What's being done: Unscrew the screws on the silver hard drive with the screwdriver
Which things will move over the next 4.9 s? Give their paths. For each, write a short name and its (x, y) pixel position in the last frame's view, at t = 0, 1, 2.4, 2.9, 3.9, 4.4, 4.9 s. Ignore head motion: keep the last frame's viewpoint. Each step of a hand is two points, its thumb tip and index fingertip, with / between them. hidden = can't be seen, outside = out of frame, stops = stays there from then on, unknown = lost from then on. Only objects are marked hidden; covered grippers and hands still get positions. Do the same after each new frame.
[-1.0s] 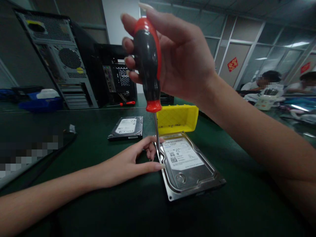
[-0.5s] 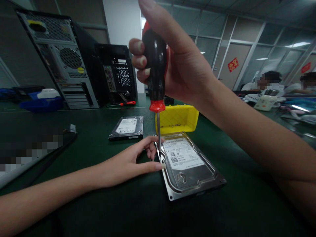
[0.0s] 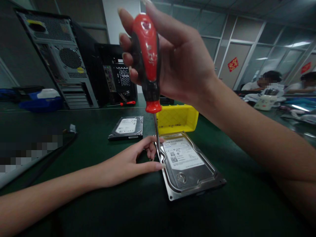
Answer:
red and black screwdriver: (150, 76) (152, 77) (153, 76) (154, 76) (156, 77) (159, 79) (156, 78)
right hand: (144, 11)/(122, 19) (148, 11)/(132, 31) (151, 7)/(139, 33) (148, 8)/(137, 32) (147, 13)/(139, 33) (149, 18)/(140, 39) (146, 15)/(135, 38)

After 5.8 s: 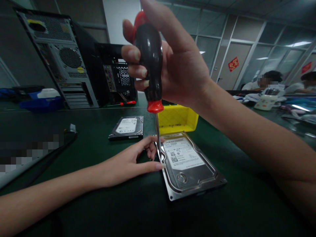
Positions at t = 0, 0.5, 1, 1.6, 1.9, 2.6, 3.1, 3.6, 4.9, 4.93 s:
red and black screwdriver: (152, 75) (152, 75) (151, 76) (161, 76) (161, 77) (160, 77) (157, 76) (156, 75) (161, 74) (162, 74)
right hand: (142, 5)/(125, 34) (141, 1)/(125, 33) (147, 5)/(116, 23) (156, 5)/(143, 33) (161, 8)/(144, 36) (147, 13)/(140, 33) outside/(144, 34) (143, 2)/(128, 25) outside/(138, 25) outside/(139, 25)

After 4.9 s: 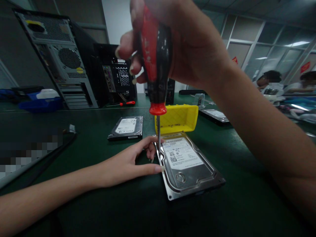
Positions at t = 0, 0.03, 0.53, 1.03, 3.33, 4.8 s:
red and black screwdriver: (157, 74) (159, 74) (165, 74) (160, 74) (157, 74) (165, 74)
right hand: outside/(134, 25) outside/(135, 26) outside/(146, 48) (156, 3)/(142, 48) outside/(158, 44) outside/(144, 41)

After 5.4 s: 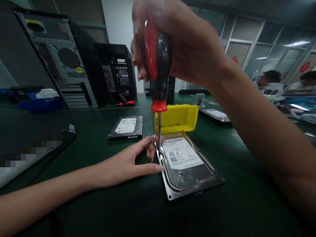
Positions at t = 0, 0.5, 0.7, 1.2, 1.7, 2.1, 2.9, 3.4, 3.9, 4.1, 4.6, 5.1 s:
red and black screwdriver: (159, 74) (165, 72) (165, 72) (167, 72) (172, 75) (167, 78) (165, 76) (156, 78) (158, 75) (156, 75) (150, 75) (153, 76)
right hand: (149, 0)/(137, 32) outside/(142, 34) unknown

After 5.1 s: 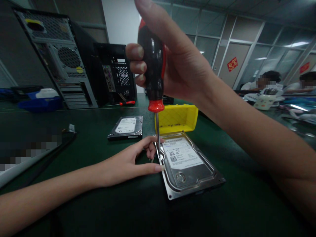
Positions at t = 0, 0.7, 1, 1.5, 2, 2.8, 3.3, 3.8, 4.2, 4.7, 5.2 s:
right hand: (147, 18)/(146, 45) (149, 16)/(147, 47) (147, 15)/(135, 32) (151, 13)/(129, 20) (147, 12)/(142, 33) (146, 12)/(139, 32) (154, 19)/(126, 23) (151, 21)/(112, 12) (155, 8)/(128, 21) (145, 12)/(146, 45) (144, 11)/(117, 28)

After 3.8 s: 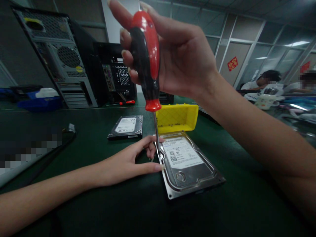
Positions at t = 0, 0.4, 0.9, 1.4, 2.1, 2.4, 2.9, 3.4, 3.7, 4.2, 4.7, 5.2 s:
red and black screwdriver: (149, 74) (159, 75) (158, 75) (148, 74) (155, 76) (152, 74) (148, 73) (156, 76) (156, 78) (143, 74) (153, 76) (149, 76)
left hand: (165, 165)/(165, 142) (165, 165)/(165, 141) (165, 165)/(164, 142) (164, 164)/(165, 142) (165, 171)/(165, 143) (165, 171)/(164, 143) (165, 169)/(165, 142) stops
right hand: (150, 19)/(111, 9) (154, 5)/(127, 18) (145, 8)/(146, 42) (143, 8)/(116, 25) (142, 11)/(122, 30) (150, 23)/(128, 30) (142, 3)/(104, 17) (138, 20)/(138, 37) (143, 22)/(141, 49) (141, 21)/(108, 26) (143, 12)/(140, 42) (146, 17)/(121, 28)

